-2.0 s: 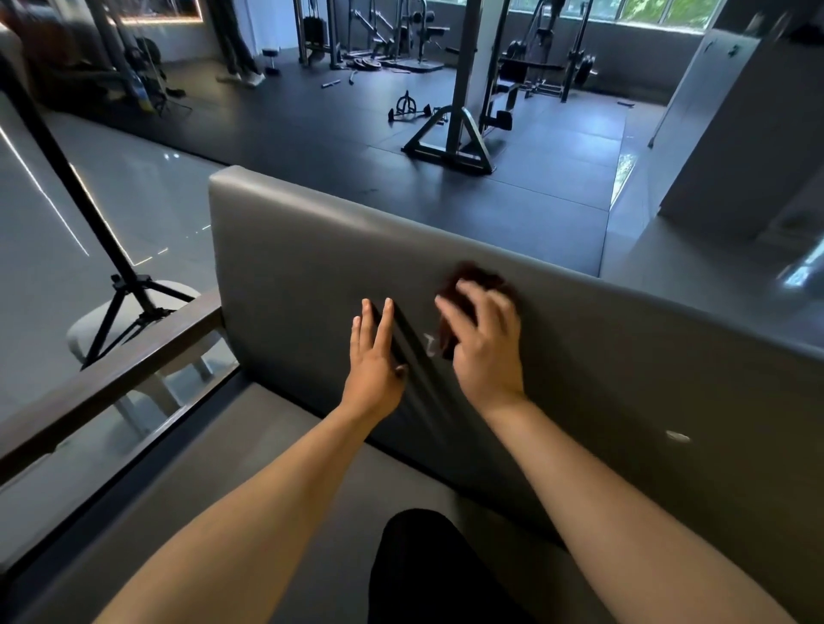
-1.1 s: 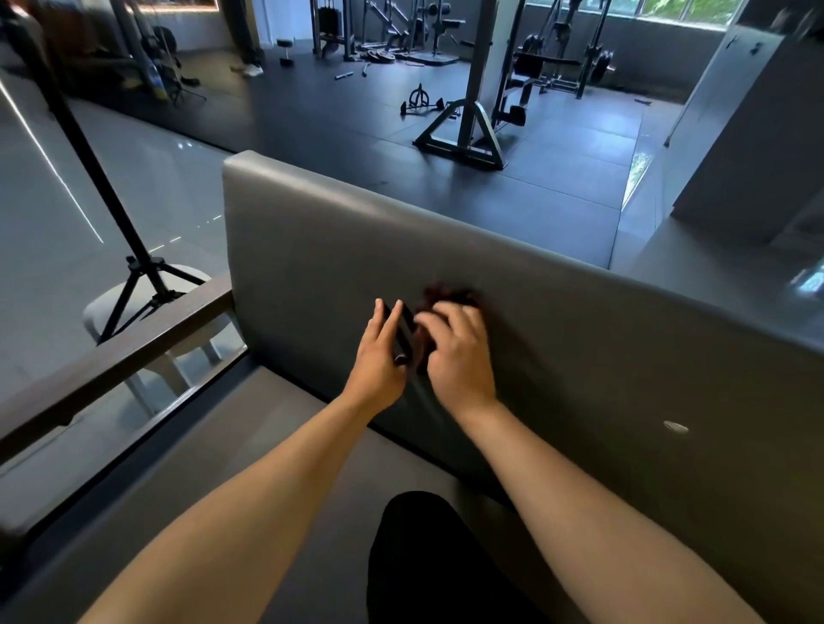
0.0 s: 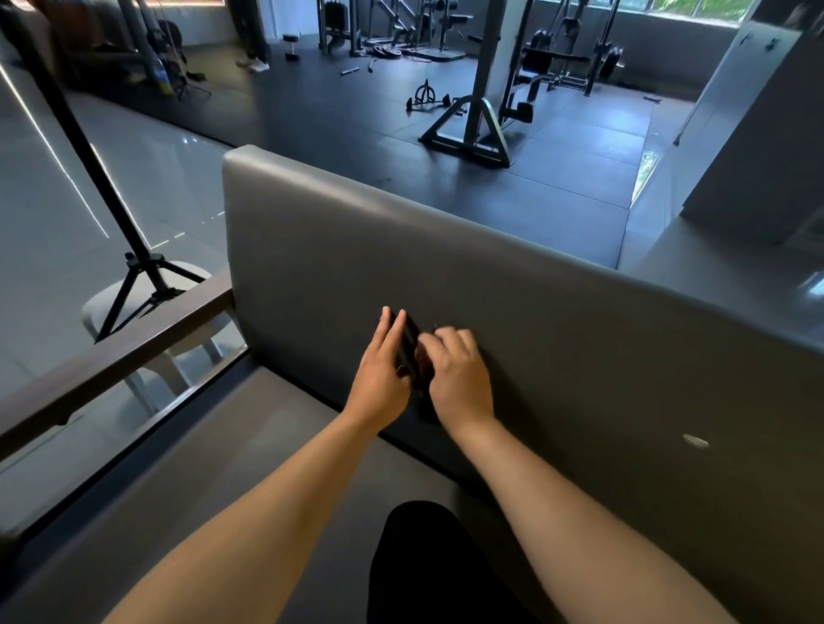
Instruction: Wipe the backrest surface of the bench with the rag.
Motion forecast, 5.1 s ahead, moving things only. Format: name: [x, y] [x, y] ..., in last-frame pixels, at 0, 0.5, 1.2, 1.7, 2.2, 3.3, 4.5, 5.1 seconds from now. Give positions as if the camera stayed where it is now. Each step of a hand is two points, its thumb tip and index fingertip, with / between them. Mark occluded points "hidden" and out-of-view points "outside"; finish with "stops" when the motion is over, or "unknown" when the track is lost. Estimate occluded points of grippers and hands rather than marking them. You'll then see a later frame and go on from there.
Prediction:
dark maroon rag: [425, 360] [432, 335] [411, 368] [429, 340] [421, 367] [211, 376] [619, 347] [594, 355]
left hand: [399, 377]/[402, 310] [403, 373]/[401, 310] [410, 383]/[401, 334] [422, 341]/[419, 313] [419, 385]/[422, 365] [201, 372]/[235, 352] [600, 342]/[612, 349] [594, 307]/[634, 281]
right hand: [440, 359]/[429, 340] [450, 315]/[444, 297] [420, 355]/[411, 357] [473, 348]/[464, 338] [438, 364]/[434, 358] [238, 330]/[243, 356] [641, 357]/[650, 343] [585, 338]/[603, 333]

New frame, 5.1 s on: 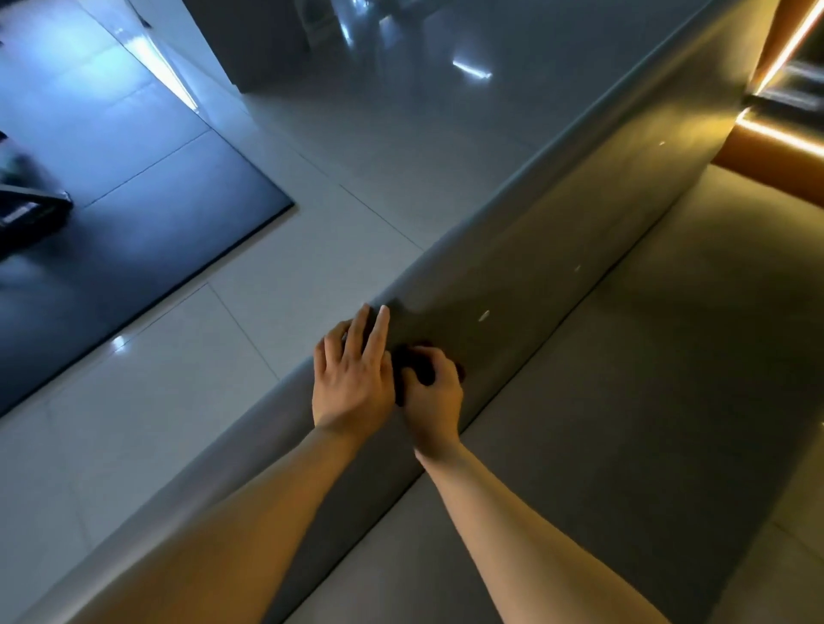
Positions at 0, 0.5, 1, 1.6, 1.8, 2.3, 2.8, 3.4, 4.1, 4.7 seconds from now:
dark maroon rag: [418, 368] [424, 326] [409, 340] [391, 363] [416, 355] [418, 387] [392, 418] [479, 325] [454, 345] [453, 351]
left hand: [384, 352]/[375, 308] [386, 360]/[373, 309] [330, 411]/[315, 360] [324, 415]/[312, 368] [331, 411]/[315, 363] [355, 435]/[351, 375] [351, 430]/[354, 369] [434, 344]/[423, 292] stops
right hand: [402, 367]/[403, 350] [402, 319]/[408, 309] [417, 331]/[418, 311] [391, 357]/[398, 338] [398, 362]/[401, 345] [423, 379]/[436, 366] [384, 425]/[379, 412] [475, 330]/[470, 319] [455, 344]/[458, 331] [454, 350]/[447, 343]

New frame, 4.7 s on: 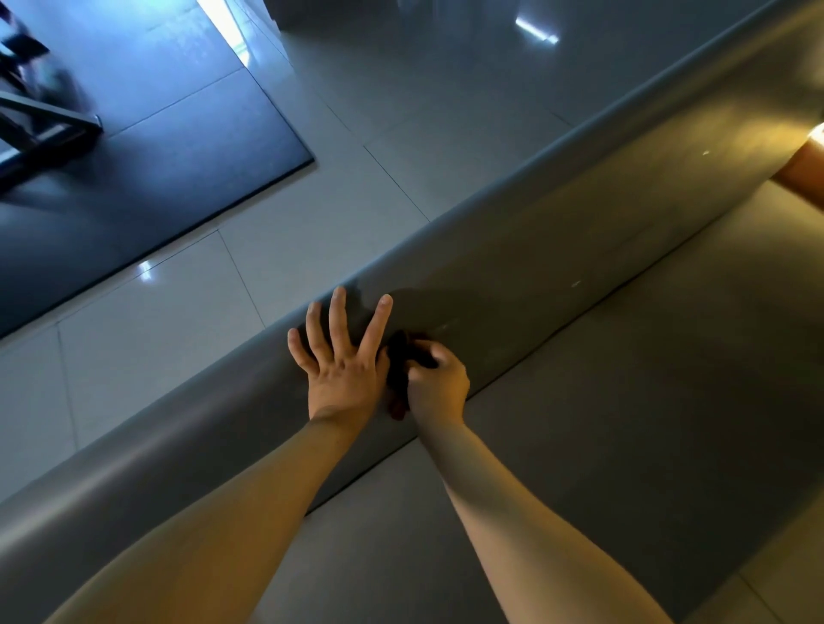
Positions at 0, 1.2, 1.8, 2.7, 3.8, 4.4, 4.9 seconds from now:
dark maroon rag: [404, 359] [405, 368] [408, 359] [419, 367] [477, 328] [490, 344] [510, 390]
left hand: [385, 349]/[379, 294] [386, 348]/[378, 296] [385, 352]/[376, 294] [371, 355]/[367, 298] [440, 406]/[451, 362] [457, 403]/[467, 366] [512, 406]/[506, 379]
right hand: [406, 358]/[400, 350] [410, 375]/[410, 359] [414, 351]/[423, 339] [423, 367]/[429, 349] [477, 329]/[484, 314] [492, 346]/[496, 335] [526, 386]/[522, 382]

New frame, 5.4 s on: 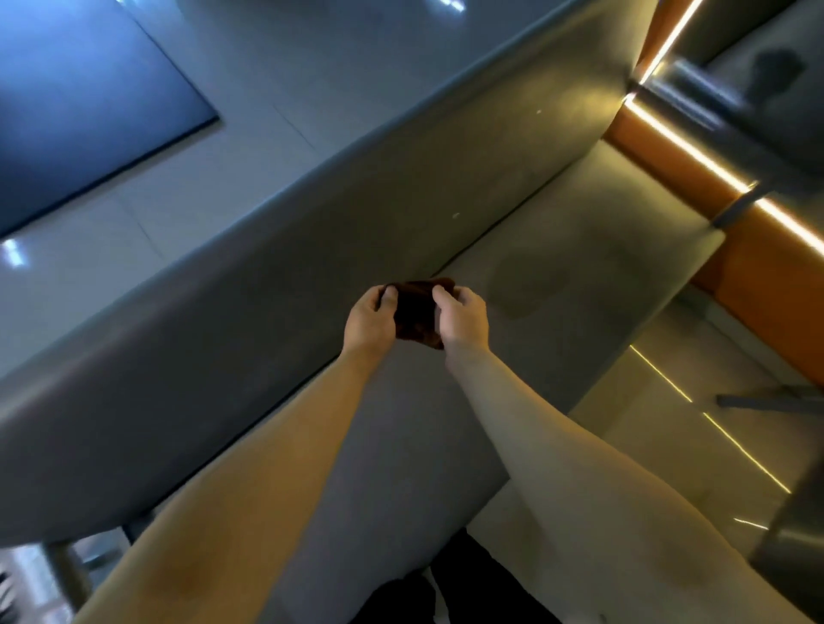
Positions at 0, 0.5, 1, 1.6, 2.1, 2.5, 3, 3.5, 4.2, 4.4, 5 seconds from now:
dark maroon rag: [416, 310] [403, 414] [430, 448] [565, 332] [589, 261] [572, 253] [600, 277] [587, 240] [512, 213] [499, 211] [460, 215]
left hand: [391, 287]/[404, 293] [365, 312]/[390, 335] [360, 346]/[380, 374] [569, 281]/[574, 273] [583, 190]/[576, 185] [570, 203]/[549, 198] [600, 221]/[565, 210] [557, 222]/[541, 248] [504, 194]/[495, 199] [489, 203]/[490, 198] [435, 266]/[430, 225]
right hand: [434, 285]/[430, 289] [422, 357]/[449, 319] [491, 391]/[474, 388] [616, 255]/[610, 274] [618, 248]/[570, 258] [631, 222]/[608, 229] [665, 209]/[652, 198] [611, 251]/[615, 225] [533, 189]/[519, 196] [499, 199]/[496, 199] [459, 213]/[462, 208]

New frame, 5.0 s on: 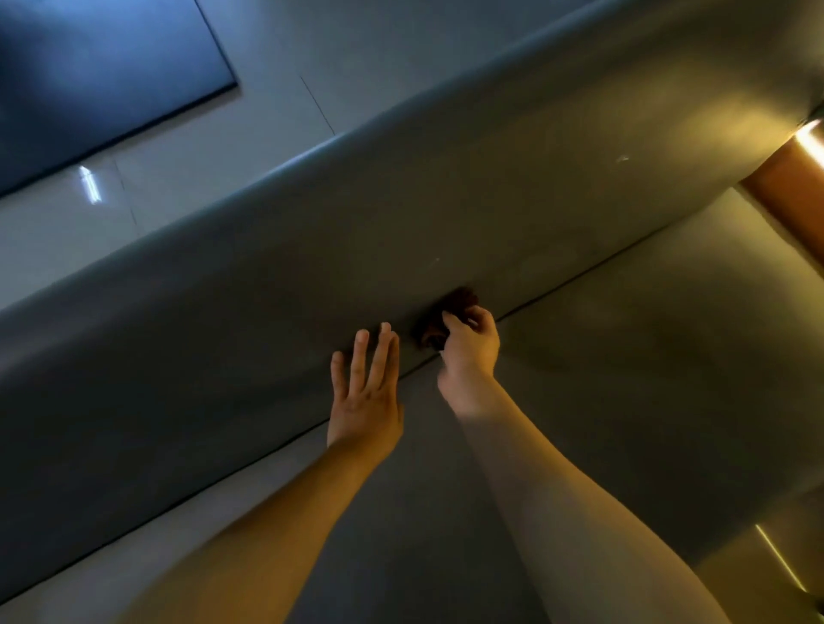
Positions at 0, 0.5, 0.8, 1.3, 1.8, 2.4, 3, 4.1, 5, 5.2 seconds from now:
dark maroon rag: [442, 320] [460, 313] [420, 323] [427, 345] [438, 316] [421, 260] [411, 124] [409, 256] [394, 333] [426, 320]
left hand: [387, 394]/[384, 333] [379, 400]/[384, 336] [381, 403]/[384, 339] [385, 396]/[388, 336] [336, 281]/[347, 210] [352, 273]/[338, 189] [329, 248]/[299, 169] [419, 304]/[370, 260] [416, 320]/[381, 325] [447, 314]/[421, 315]
right hand: [441, 316]/[448, 309] [475, 320]/[483, 301] [420, 324]/[424, 313] [435, 357]/[433, 331] [441, 322]/[462, 302] [434, 271]/[444, 241] [414, 161]/[402, 125] [421, 263]/[390, 246] [455, 298]/[481, 310] [463, 300]/[485, 307]

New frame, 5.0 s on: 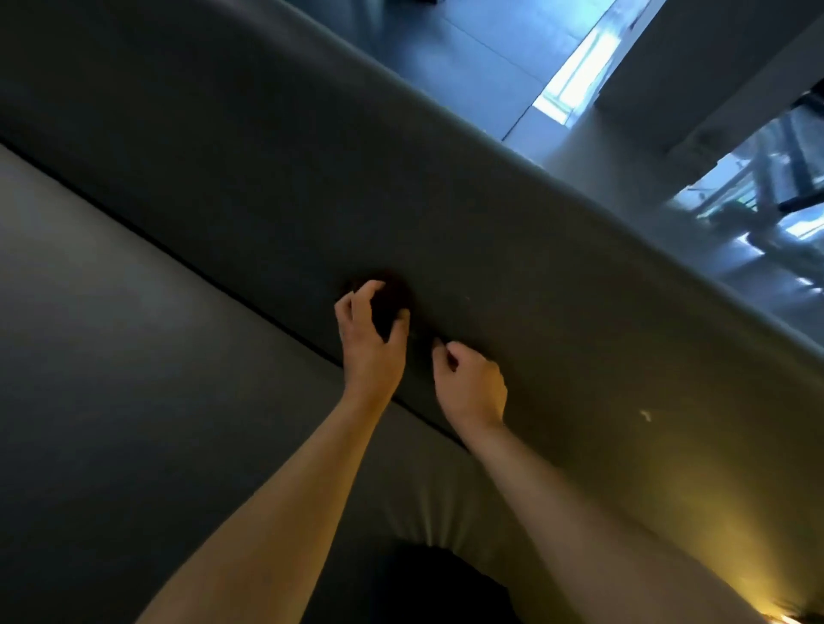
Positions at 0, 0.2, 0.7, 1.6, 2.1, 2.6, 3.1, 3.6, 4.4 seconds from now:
dark maroon rag: [384, 301] [408, 330] [389, 314] [462, 344] [452, 340] [452, 299] [425, 360] [416, 375] [402, 328]
left hand: [405, 315]/[385, 285] [422, 347]/[410, 322] [413, 317]/[389, 291] [482, 366]/[471, 335] [470, 356]/[456, 327] [470, 317]/[464, 285] [425, 365]/[415, 336] [434, 389]/[424, 361] [419, 340]/[406, 312]
right hand: [440, 344]/[443, 374] [442, 353]/[446, 378] [512, 335]/[504, 283] [523, 350]/[525, 296] [517, 351]/[518, 295] [497, 371]/[494, 317] [471, 380]/[460, 332] [458, 384]/[446, 337] [461, 390]/[442, 344]

